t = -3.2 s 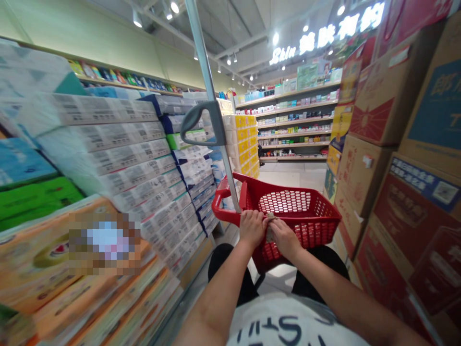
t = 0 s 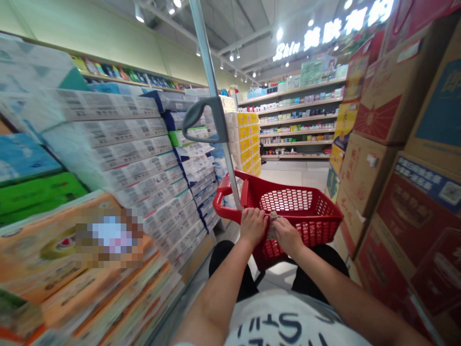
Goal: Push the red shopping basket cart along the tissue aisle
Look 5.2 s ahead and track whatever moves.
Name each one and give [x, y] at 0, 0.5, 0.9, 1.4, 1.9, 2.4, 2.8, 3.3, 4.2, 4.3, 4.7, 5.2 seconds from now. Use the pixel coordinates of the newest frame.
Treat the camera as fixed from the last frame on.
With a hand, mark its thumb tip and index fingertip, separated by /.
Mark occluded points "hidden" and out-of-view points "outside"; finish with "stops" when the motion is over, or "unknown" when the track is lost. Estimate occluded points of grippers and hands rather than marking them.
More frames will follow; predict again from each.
small grey wiping cloth: [272, 224] [272, 224] [271, 224] [270, 225] [279, 226] [277, 226] [285, 225] [285, 226] [290, 226] [289, 226] [282, 224] [289, 225]
right hand: [276, 226]/[268, 221] [276, 226]/[267, 221] [275, 227]/[267, 222] [275, 223]/[265, 214] [284, 221]/[276, 215] [283, 222]/[275, 212] [291, 219]/[283, 212] [290, 220]/[283, 212] [295, 219]/[289, 211] [294, 219]/[288, 211] [289, 219]/[282, 210] [297, 221]/[289, 212]

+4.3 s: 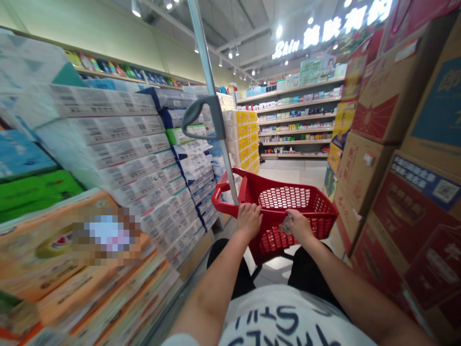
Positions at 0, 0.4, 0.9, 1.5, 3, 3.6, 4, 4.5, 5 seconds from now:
small grey wiping cloth: [286, 224] [279, 223] [286, 224] [280, 224] [284, 223] [267, 222] [268, 214] [264, 214] [258, 206]
left hand: [262, 214]/[261, 211] [262, 214]/[261, 211] [264, 215]/[262, 211] [263, 215]/[263, 210] [263, 215]/[262, 212] [263, 217]/[262, 213] [266, 220]/[267, 204] [267, 221]/[265, 207] [257, 208]/[257, 202]
right hand: [291, 217]/[285, 210] [286, 218]/[280, 209] [294, 219]/[287, 210] [287, 219]/[281, 210] [291, 217]/[284, 210] [270, 217]/[264, 209] [268, 216]/[263, 207] [261, 208]/[260, 196] [286, 211]/[286, 212]

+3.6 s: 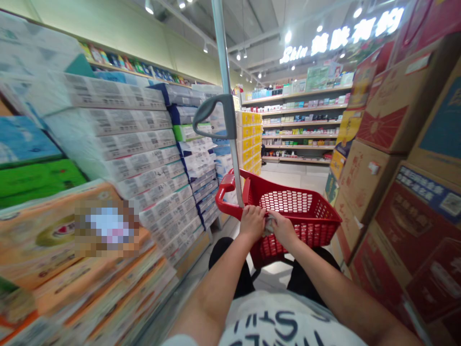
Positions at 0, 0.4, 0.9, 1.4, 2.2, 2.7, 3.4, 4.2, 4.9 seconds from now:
red shopping basket cart: [278, 213] [278, 213] [278, 211] [275, 206] [262, 209] [256, 209] stops
small grey wiping cloth: [269, 224] [271, 216] [266, 216] [261, 207] [237, 200] [241, 206] [255, 217] [259, 218] [271, 224]
left hand: [266, 218]/[265, 214] [269, 222]/[271, 206] [269, 223]/[268, 208] [260, 210]/[260, 203] [236, 203]/[235, 197] [241, 209]/[240, 204] [256, 216]/[256, 215] [260, 219]/[260, 219] [272, 224]/[269, 224]
right hand: [273, 219]/[267, 211] [271, 218]/[266, 208] [264, 210]/[264, 197] [288, 214]/[288, 216] [274, 226]/[272, 224] [269, 226]/[269, 227] [269, 229]/[271, 231] [271, 229]/[273, 232] [276, 231]/[276, 233]

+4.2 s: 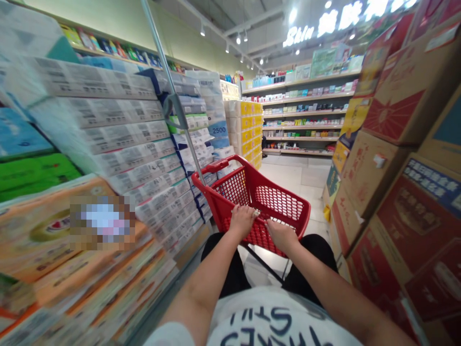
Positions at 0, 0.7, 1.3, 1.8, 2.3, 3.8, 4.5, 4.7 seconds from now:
small grey wiping cloth: [256, 213] [268, 220] [264, 216] [259, 214] [267, 219] [261, 223] [259, 218] [263, 220]
left hand: [257, 215]/[257, 214] [268, 220]/[266, 219] [267, 217]/[264, 217] [260, 214]/[258, 215] [266, 219]/[264, 218] [260, 225]/[261, 222] [261, 220]/[260, 219] [264, 221]/[262, 221]
right hand: [268, 225]/[270, 227] [273, 227]/[274, 228] [274, 227]/[276, 229] [271, 226]/[274, 228] [273, 227]/[274, 229] [273, 236]/[266, 229] [264, 233]/[262, 234] [265, 234]/[264, 236]

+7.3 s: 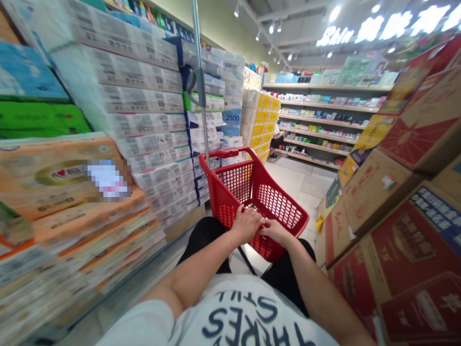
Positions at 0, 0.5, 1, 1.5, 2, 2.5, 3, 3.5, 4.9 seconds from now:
red shopping basket cart: [253, 199] [253, 199] [253, 199] [253, 200] [253, 198] [258, 199] [266, 205] [265, 202] [262, 201]
small grey wiping cloth: [261, 220] [258, 215] [259, 217] [264, 222] [264, 220] [258, 213] hidden hidden [255, 231]
left hand: [262, 221]/[261, 219] [259, 217]/[258, 219] [259, 218]/[257, 219] [264, 222]/[262, 221] [264, 221]/[265, 218] [258, 214]/[258, 215] [250, 212]/[253, 213] [250, 217]/[252, 218] [256, 232]/[257, 232]
right hand: [258, 232]/[256, 228] [258, 233]/[255, 228] [258, 232]/[255, 229] [257, 231]/[256, 229] [259, 228]/[258, 227] [251, 224]/[250, 221] [244, 228]/[244, 223] [249, 241]/[253, 236] [260, 231]/[261, 230]

